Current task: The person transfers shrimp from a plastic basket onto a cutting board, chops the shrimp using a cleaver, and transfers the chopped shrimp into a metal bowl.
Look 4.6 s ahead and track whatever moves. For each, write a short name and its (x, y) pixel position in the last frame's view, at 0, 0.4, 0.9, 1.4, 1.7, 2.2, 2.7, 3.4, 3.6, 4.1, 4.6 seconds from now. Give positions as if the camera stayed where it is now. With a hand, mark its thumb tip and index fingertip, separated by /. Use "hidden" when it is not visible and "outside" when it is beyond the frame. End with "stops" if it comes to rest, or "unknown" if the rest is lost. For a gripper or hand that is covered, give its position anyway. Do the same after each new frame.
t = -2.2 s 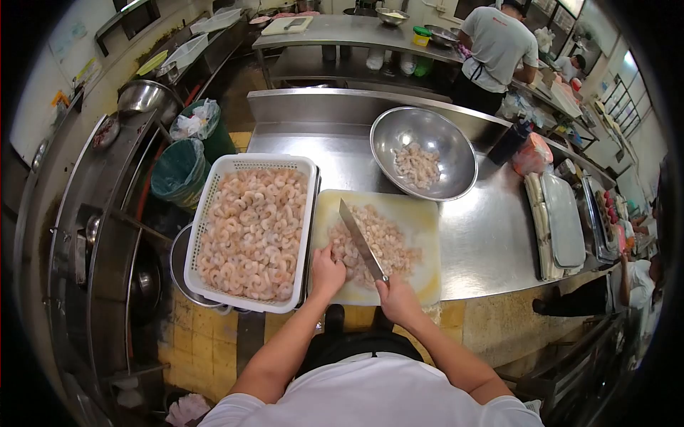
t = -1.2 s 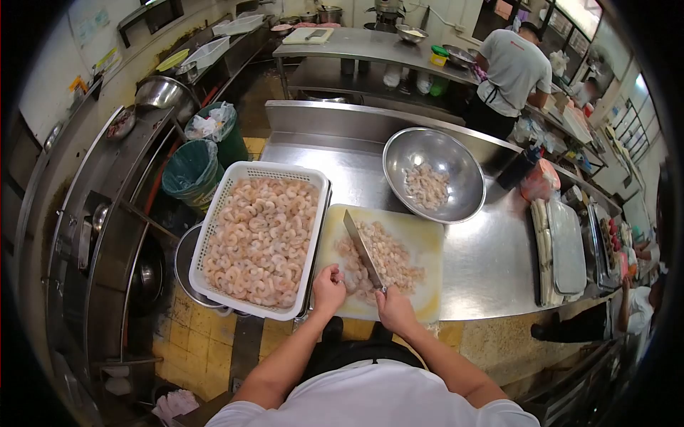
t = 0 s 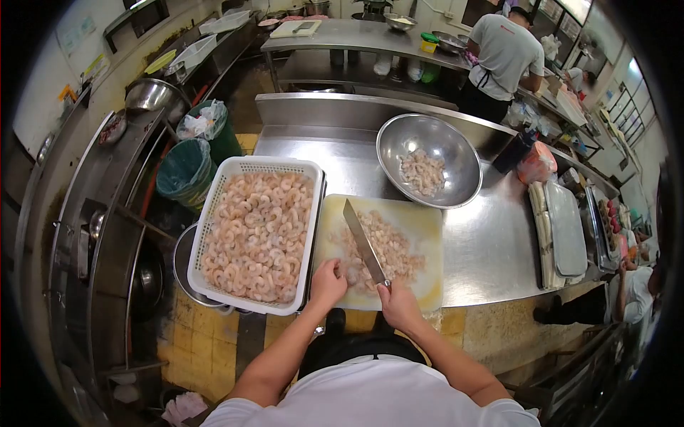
steel cleaver: (363, 243) (364, 237) (360, 237) (360, 246) (363, 245) (349, 246) (353, 236) (372, 230) (372, 239) (370, 222) (368, 236)
left hand: (344, 274)/(338, 263) (351, 275)/(346, 268) (342, 271)/(339, 259) (345, 273)/(340, 259) (342, 274)/(340, 261) (332, 275)/(328, 264) (337, 279)/(331, 267) (352, 277)/(346, 273) (357, 273)/(355, 269) (346, 273)/(340, 264) (339, 268)/(337, 261)
right hand: (380, 288)/(389, 291) (382, 285)/(391, 290) (377, 289)/(387, 291) (379, 286)/(389, 290) (381, 288)/(392, 292) (363, 290)/(372, 293) (364, 286)/(375, 291) (384, 280)/(394, 285) (387, 280)/(397, 284) (384, 273)/(394, 277) (385, 274)/(397, 278)

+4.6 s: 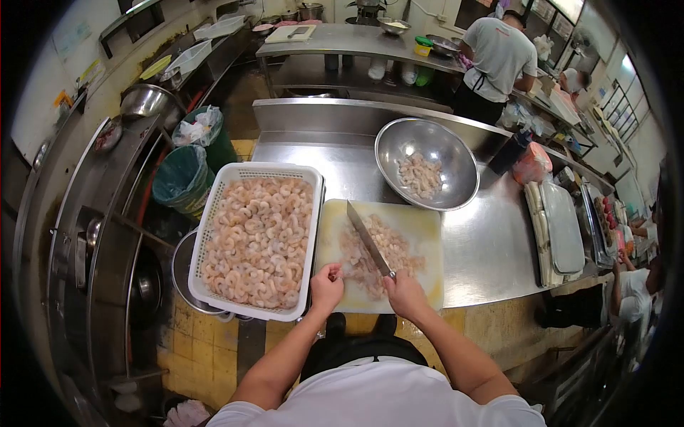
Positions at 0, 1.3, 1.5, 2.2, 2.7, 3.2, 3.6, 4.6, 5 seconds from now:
steel cleaver: (369, 240) (375, 247) (390, 242) (375, 246) (364, 257) (391, 242) (413, 234) (428, 254) (410, 253)
left hand: (340, 273)/(339, 266) (340, 272)/(336, 259) (362, 284)/(356, 272) (355, 294)/(351, 284) (344, 285)/(339, 274) (378, 298)/(377, 291) (387, 275)/(384, 270) (366, 224)/(360, 214) (378, 267)/(377, 261)
right hand: (387, 277)/(398, 280) (391, 288)/(400, 292) (404, 291)/(412, 296) (388, 296)/(396, 300) (378, 305)/(387, 309) (407, 287)/(416, 291) (429, 275)/(437, 277) (444, 299)/(451, 302) (419, 295)/(424, 297)

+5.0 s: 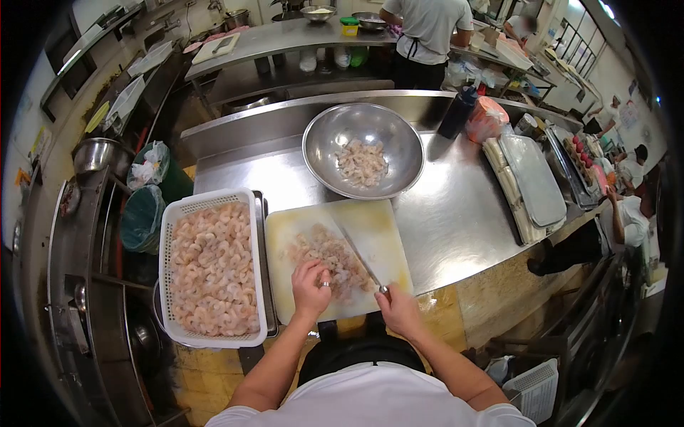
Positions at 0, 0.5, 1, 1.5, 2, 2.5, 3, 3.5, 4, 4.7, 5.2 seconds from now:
steel cleaver: (358, 253) (399, 230) (404, 239) (395, 270) (350, 261) (350, 237) (375, 136) (380, 135) (327, 221) (382, 262) (378, 274)
large pile of chopped shrimp: (330, 260) (325, 260) (325, 260) (334, 265) (335, 262) (337, 236) (363, 157) (360, 163) stops
small pile of chopped shrimp: hidden hidden hidden hidden hidden hidden (335, 283) (325, 274) (316, 270) (325, 280) (327, 273)
left hand: (328, 274)/(325, 269) (373, 292)/(374, 289) (361, 265)/(361, 259) (314, 252)/(294, 234) (350, 261)/(327, 234) (353, 229)/(332, 203) (358, 124)/(350, 117) (324, 220)/(319, 218) (292, 252)/(290, 251) (319, 266)/(309, 250) (338, 276)/(304, 249)
right hand: (377, 295)/(385, 295) (414, 292)/(413, 294) (422, 296)/(423, 303) (407, 308)/(405, 321) (365, 297)/(366, 312) (373, 276)/(374, 293) (389, 174)/(399, 179) (399, 185)/(405, 188) (365, 250)/(365, 239) (405, 291)/(407, 299) (391, 309)/(390, 319)

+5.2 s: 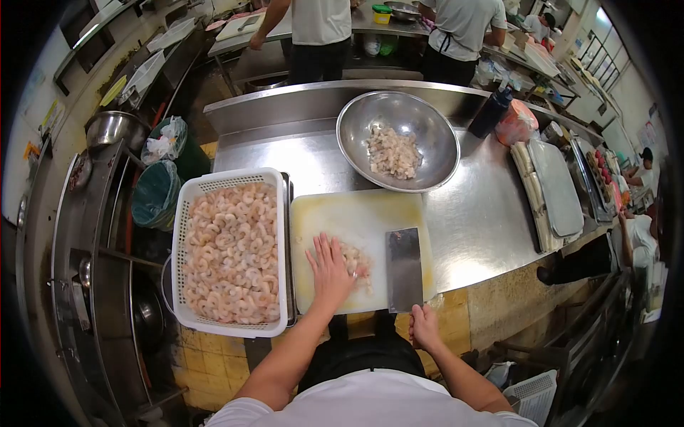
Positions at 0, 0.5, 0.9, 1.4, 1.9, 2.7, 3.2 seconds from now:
steel cleaver: (404, 269) (362, 270) (365, 239) (410, 138) (380, 189) (334, 235) (388, 251)
small pile of chopped shrimp: (352, 264) (349, 261) (358, 225) (392, 151) stops
left hand: (365, 268)/(331, 238) (355, 260)/(331, 235) (374, 230)/(345, 202) (372, 147)/(361, 138) (348, 272)/(335, 254) (308, 292)/(296, 279) (330, 273)/(314, 254)
right hand: (415, 306)/(412, 316) (374, 306)/(374, 316) (381, 282)/(380, 296) (430, 178)/(434, 176) (419, 237)/(422, 240) (379, 253)/(382, 252) (417, 278)/(424, 283)

